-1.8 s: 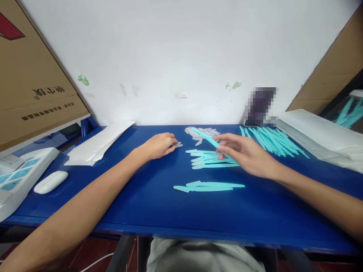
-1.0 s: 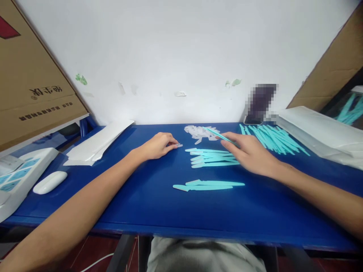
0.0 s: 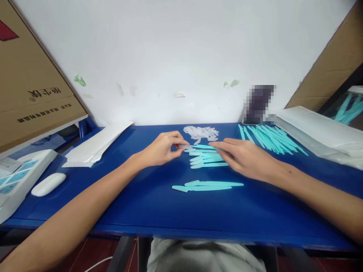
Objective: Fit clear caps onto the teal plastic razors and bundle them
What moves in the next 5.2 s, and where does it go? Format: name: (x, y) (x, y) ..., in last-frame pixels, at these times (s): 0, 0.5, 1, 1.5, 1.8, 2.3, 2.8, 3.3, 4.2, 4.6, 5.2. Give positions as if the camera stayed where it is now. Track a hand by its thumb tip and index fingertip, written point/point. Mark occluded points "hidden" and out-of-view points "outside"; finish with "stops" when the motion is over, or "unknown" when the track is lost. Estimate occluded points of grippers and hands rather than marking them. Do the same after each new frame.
teal plastic razor: (210, 147) (209, 149) (208, 152) (210, 150) (210, 153) (210, 157) (205, 152) stops
clear razor cap: (186, 147) (191, 147) (192, 150) (195, 147) (197, 148) (196, 153) hidden hidden hidden hidden hidden
pair of teal plastic razors: (208, 186) (208, 186) (208, 186) (208, 186) (208, 186) (208, 186) (208, 186) (208, 186) (215, 181) (219, 181) (221, 193)
pair of clear razor caps: hidden hidden hidden hidden hidden hidden hidden (195, 141) (176, 148) (176, 150) (177, 151)
left hand: (186, 149)/(192, 147) (190, 150)/(196, 147) (190, 153)/(200, 151) (197, 150)/(200, 146) (201, 152)/(200, 146) (203, 159)/(205, 154) (187, 135)/(189, 139) (196, 144)/(202, 141) (176, 151)/(178, 151) (177, 154)/(180, 151) (176, 157)/(179, 155)
right hand: (219, 151)/(208, 146) (218, 152)/(207, 146) (216, 156)/(209, 151) (216, 156)/(208, 151) (214, 156)/(201, 155) (212, 160)/(205, 166) (208, 159)/(209, 160) (213, 190)/(209, 182) (223, 178)/(225, 180) (232, 180)/(226, 184) (237, 197)/(236, 195)

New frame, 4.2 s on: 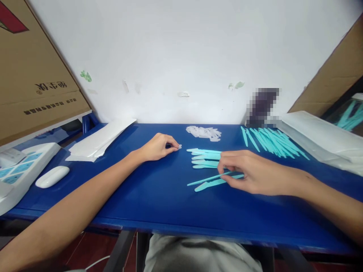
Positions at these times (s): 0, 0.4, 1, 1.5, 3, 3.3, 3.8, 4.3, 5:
pair of teal plastic razors: (218, 180) (222, 181) (223, 193) (221, 169) (231, 138) (231, 137) (230, 138) (219, 146) (215, 155)
pair of clear razor caps: (179, 147) (179, 149) (181, 149) (181, 149) (182, 154) (180, 154) (179, 157) (182, 159) (183, 157)
left hand: (179, 150)/(181, 150) (180, 152)/(183, 150) (179, 155)/(182, 154) (178, 148)/(177, 150) (183, 157)/(183, 156) (183, 150)/(182, 153) (184, 152)/(178, 152) (184, 162)/(183, 159) (185, 162)/(185, 159)
right hand: (226, 177)/(228, 180) (234, 180)/(229, 185) (239, 197)/(238, 195) (223, 174)/(231, 177) (219, 156)/(223, 149) (225, 140)/(221, 148) (225, 140)/(222, 150) (221, 150)/(218, 152) (219, 159)/(211, 156)

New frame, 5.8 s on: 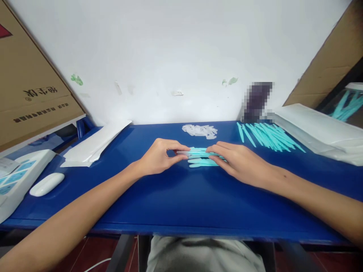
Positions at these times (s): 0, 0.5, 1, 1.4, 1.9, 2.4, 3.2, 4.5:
pair of teal plastic razors: (209, 154) (209, 148) (210, 143) (211, 145) (210, 149) (208, 153) hidden hidden
pair of clear razor caps: (186, 153) (185, 146) (187, 139) (187, 142) (190, 143) (190, 146) hidden hidden
bundle of capped teal razors: (210, 159) (210, 159) (210, 159) (210, 159) (210, 159) (210, 159) (206, 156) (215, 149)
white padded envelope: (98, 141) (98, 141) (98, 141) (98, 141) (98, 141) (98, 141) (98, 141) (144, 121)
left hand: (189, 158)/(191, 152) (184, 151)/(182, 139) (183, 148)/(185, 146) (185, 146)/(184, 143) (190, 146)/(188, 142) (195, 150)/(189, 145) (197, 158)/(199, 153) (145, 109)/(132, 102)
right hand: (213, 158)/(206, 156) (215, 152)/(209, 150) (216, 147)/(209, 144) (215, 150)/(208, 147) (212, 152)/(205, 152) (209, 156)/(203, 156) (207, 163)/(200, 151) (212, 155)/(214, 156)

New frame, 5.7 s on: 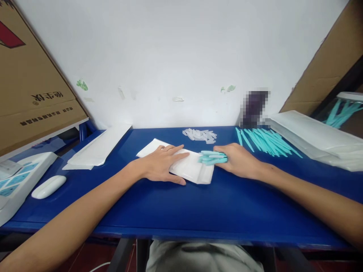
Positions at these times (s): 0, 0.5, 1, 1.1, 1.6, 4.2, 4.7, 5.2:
white padded envelope: (177, 161) (175, 161) (171, 172) (171, 174) (168, 171) (331, 128) (349, 125) (320, 126)
left hand: (185, 184)/(191, 154) (181, 176)/(186, 146) (190, 192)/(193, 155) (192, 193)/(193, 159) (192, 181)/(191, 157) (168, 135)/(168, 138) (132, 128)/(126, 130) (144, 134)/(140, 134)
right hand: (212, 160)/(217, 162) (224, 153)/(229, 155) (216, 160)/(223, 161) (218, 160)/(224, 161) (216, 161)/(224, 162) outside (280, 109)/(281, 113) (259, 137)/(273, 141)

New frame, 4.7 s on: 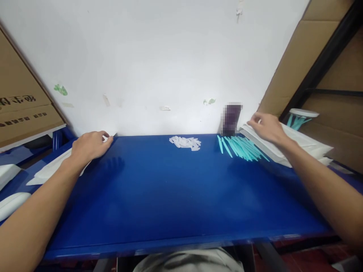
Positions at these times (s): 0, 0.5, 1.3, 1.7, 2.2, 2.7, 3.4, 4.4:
white padded envelope: (289, 138) (272, 137) stops
handful of uncapped teal razors: hidden (247, 148) (190, 171) (186, 178) (189, 182) stops
white padded envelope: (71, 160) (71, 160) (71, 160) (71, 160) (82, 155) (110, 142) (141, 160) (143, 153)
left hand: (116, 136)/(109, 139) (129, 142)/(125, 143) (144, 143)/(143, 147) (149, 148)/(147, 145) (102, 149)/(92, 137) (111, 133)/(108, 124) (148, 159)/(148, 141) (164, 169)/(169, 170)
right hand: (250, 121)/(251, 124) (236, 145)/(247, 148) (192, 176)/(196, 174) (187, 185)/(190, 173) (192, 172)/(198, 171) (191, 166)/(200, 167) (210, 160)/(214, 153) (194, 195)/(194, 196)

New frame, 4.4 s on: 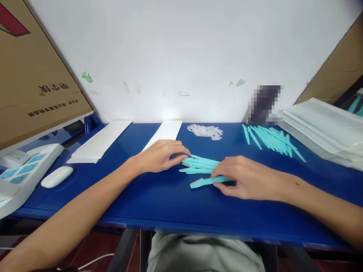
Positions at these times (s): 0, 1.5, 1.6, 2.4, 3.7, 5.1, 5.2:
left hand: (185, 156)/(189, 157) (184, 162)/(183, 160) (183, 161)/(185, 160) (185, 159)/(186, 161) (183, 153)/(182, 155) (190, 166)/(192, 161) (189, 165)/(192, 160)
right hand: (217, 185)/(215, 185) (217, 172)/(221, 177) (217, 166)/(214, 169) (213, 169)/(214, 169) (218, 173)/(222, 178) (215, 167)/(208, 164) (215, 166)/(209, 165)

